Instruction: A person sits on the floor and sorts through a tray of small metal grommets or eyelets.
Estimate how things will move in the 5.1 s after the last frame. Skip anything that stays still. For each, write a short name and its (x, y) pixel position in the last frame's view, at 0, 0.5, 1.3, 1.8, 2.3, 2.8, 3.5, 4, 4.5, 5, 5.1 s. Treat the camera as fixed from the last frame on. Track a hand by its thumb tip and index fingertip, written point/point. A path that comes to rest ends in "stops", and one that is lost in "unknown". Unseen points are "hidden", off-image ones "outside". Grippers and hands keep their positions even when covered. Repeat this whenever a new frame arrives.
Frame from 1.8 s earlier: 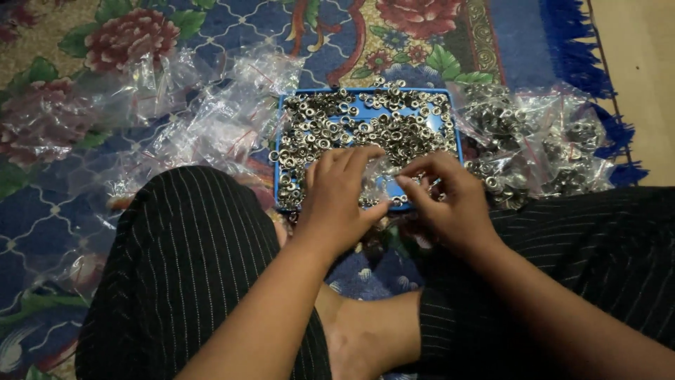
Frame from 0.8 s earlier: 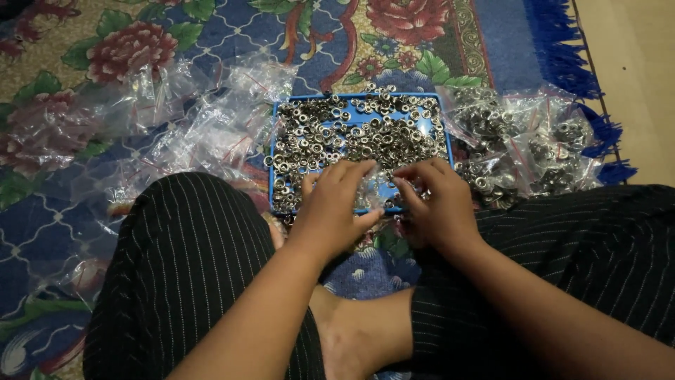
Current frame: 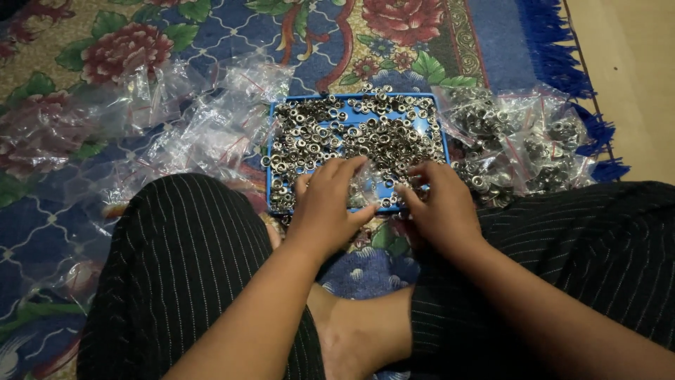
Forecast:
small clear plastic bag of eyelets: (364, 186) (363, 187) (367, 190) (352, 166) (353, 175) (368, 192) (357, 178) (359, 181) (363, 183) (356, 180) (356, 177)
left hand: (371, 212)/(363, 161) (374, 213)/(362, 162) (376, 214)/(365, 165) (368, 191)/(347, 139) (368, 198)/(347, 151) (375, 217)/(369, 165) (375, 202)/(355, 153) (375, 204)/(357, 154) (375, 209)/(360, 157) (370, 205)/(354, 154) (371, 203)/(352, 152)
right hand: (401, 193)/(410, 179) (403, 195)/(404, 186) (399, 181)/(404, 173) (412, 193)/(412, 182) (410, 189)/(417, 177) (383, 193)/(382, 178) (398, 195)/(402, 186) (393, 200)/(395, 190) (394, 182)/(397, 174) (409, 178)/(415, 166) (410, 192)/(415, 176)

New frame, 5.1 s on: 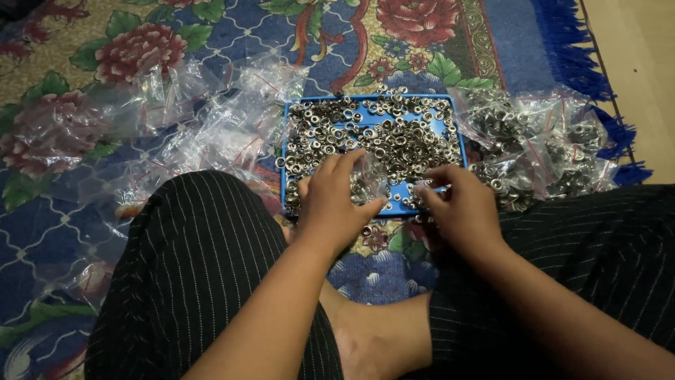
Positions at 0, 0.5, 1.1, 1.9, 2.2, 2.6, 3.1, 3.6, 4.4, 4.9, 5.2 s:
small clear plastic bag of eyelets: (367, 179) (357, 155) (373, 187) (380, 194) (377, 189) (376, 193) (377, 192) (381, 195) (378, 191) (385, 199) (378, 191)
left hand: (382, 206)/(363, 155) (376, 170)/(344, 121) (380, 207)/(377, 158) (385, 220)/(377, 167) (381, 217)/(372, 162) (381, 220)/(374, 166) (383, 218)/(372, 164) (386, 225)/(381, 171) (382, 217)/(377, 163) (385, 228)/(389, 171) (381, 214)/(374, 162)
right hand: (420, 195)/(425, 180) (411, 207)/(413, 191) (407, 208)/(408, 199) (397, 195)/(398, 182) (401, 208)/(401, 198) (391, 200)/(388, 186) (408, 204)/(411, 199) (399, 194)/(405, 187) (409, 193)/(412, 188) (393, 202)/(395, 192) (405, 217)/(408, 205)

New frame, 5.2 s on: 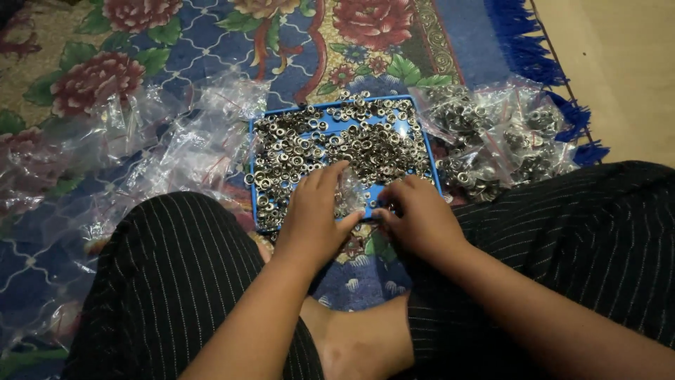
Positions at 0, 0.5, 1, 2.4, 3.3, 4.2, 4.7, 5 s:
left hand: (356, 216)/(344, 164) (358, 214)/(345, 164) (361, 229)/(357, 177) (361, 206)/(343, 159) (359, 227)/(359, 175) (350, 213)/(335, 168) (352, 224)/(346, 176) (353, 227)/(350, 180)
right hand: (381, 216)/(384, 203) (385, 211)/(385, 204) (375, 202)/(373, 187) (385, 211)/(382, 203) (369, 208)/(369, 200) (385, 221)/(390, 214) (381, 223)/(380, 216) (375, 210)/(371, 200)

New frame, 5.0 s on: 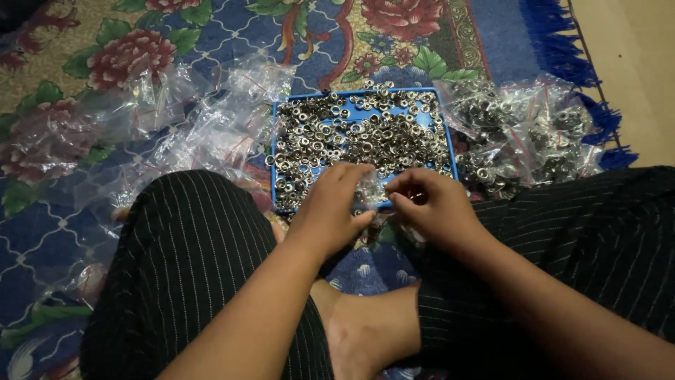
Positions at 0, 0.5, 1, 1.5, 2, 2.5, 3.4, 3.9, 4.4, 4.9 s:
small clear plastic bag of eyelets: (367, 191) (360, 185) (353, 183) (370, 199) (350, 172) (366, 190) (373, 195) (361, 180) (371, 188) (375, 194)
left hand: (370, 217)/(370, 170) (366, 210)/(362, 162) (367, 204)/(354, 159) (374, 224)/(378, 175) (362, 191)/(347, 149) (374, 212)/(370, 168) (376, 222)/(379, 172) (369, 200)/(358, 157) (376, 211)/(370, 166) (375, 220)/(378, 172)
right hand: (393, 202)/(390, 191) (396, 200)/(406, 204) (395, 220)/(393, 214) (389, 203)/(383, 193) (408, 203)/(416, 190) (406, 201)/(403, 195) (389, 199)/(383, 191) (414, 200)/(412, 188) (408, 187)/(406, 173) (387, 197)/(390, 185)

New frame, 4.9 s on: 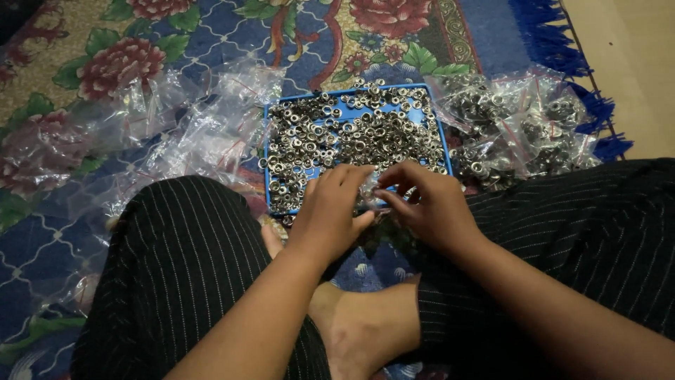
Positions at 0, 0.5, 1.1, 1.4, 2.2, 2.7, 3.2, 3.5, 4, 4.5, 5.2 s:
small clear plastic bag of eyelets: (368, 192) (359, 181) (363, 188) (364, 192) (366, 195) (358, 180) (361, 185) (367, 191) (358, 185) (351, 189) (349, 179)
left hand: (370, 218)/(371, 169) (367, 198)/(357, 155) (370, 209)/(361, 164) (368, 214)/(363, 169) (369, 218)/(369, 172) (366, 199)/(356, 157) (368, 208)/(360, 163) (369, 216)/(369, 169) (364, 208)/(359, 162) (358, 211)/(352, 167) (352, 201)/(342, 162)
right hand: (380, 195)/(383, 182) (405, 198)/(411, 189) (401, 189)/(399, 178) (397, 188)/(397, 176) (387, 197)/(381, 186) (397, 204)/(394, 194) (408, 194)/(397, 188) (389, 189)/(384, 179) (397, 192)/(401, 175) (407, 197)/(402, 190) (409, 188)/(401, 183)

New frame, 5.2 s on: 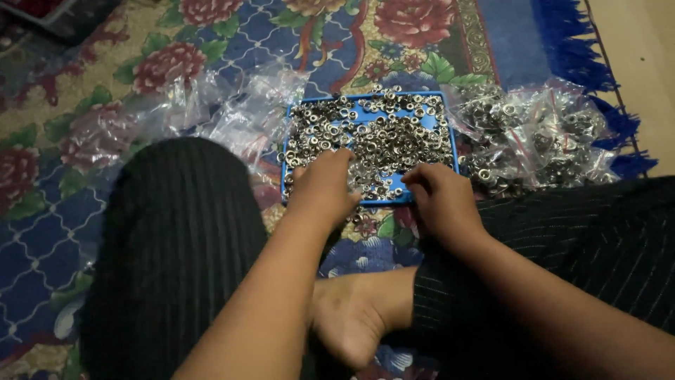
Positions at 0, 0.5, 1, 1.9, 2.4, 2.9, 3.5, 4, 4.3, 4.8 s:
small clear plastic bag of eyelets: (356, 176) (356, 180) (370, 193) (367, 185) (369, 188) (372, 186) (366, 185) (367, 185) (368, 186) (376, 193)
left hand: (357, 198)/(351, 159) (359, 203)/(350, 164) (370, 216)/(371, 174) (371, 206)/(365, 165) (372, 214)/(365, 170) (376, 212)/(372, 167) (372, 206)/(364, 165) (373, 207)/(365, 166) (375, 209)/(366, 166) (378, 216)/(377, 173)
right hand: (414, 189)/(406, 183) (401, 189)/(394, 181) (388, 199)/(378, 191) (402, 199)/(401, 192) (397, 191)/(401, 186) (395, 186)/(401, 175) (416, 197)/(414, 187) (421, 195)/(418, 185) (421, 198)/(418, 189) (387, 199)/(387, 184)

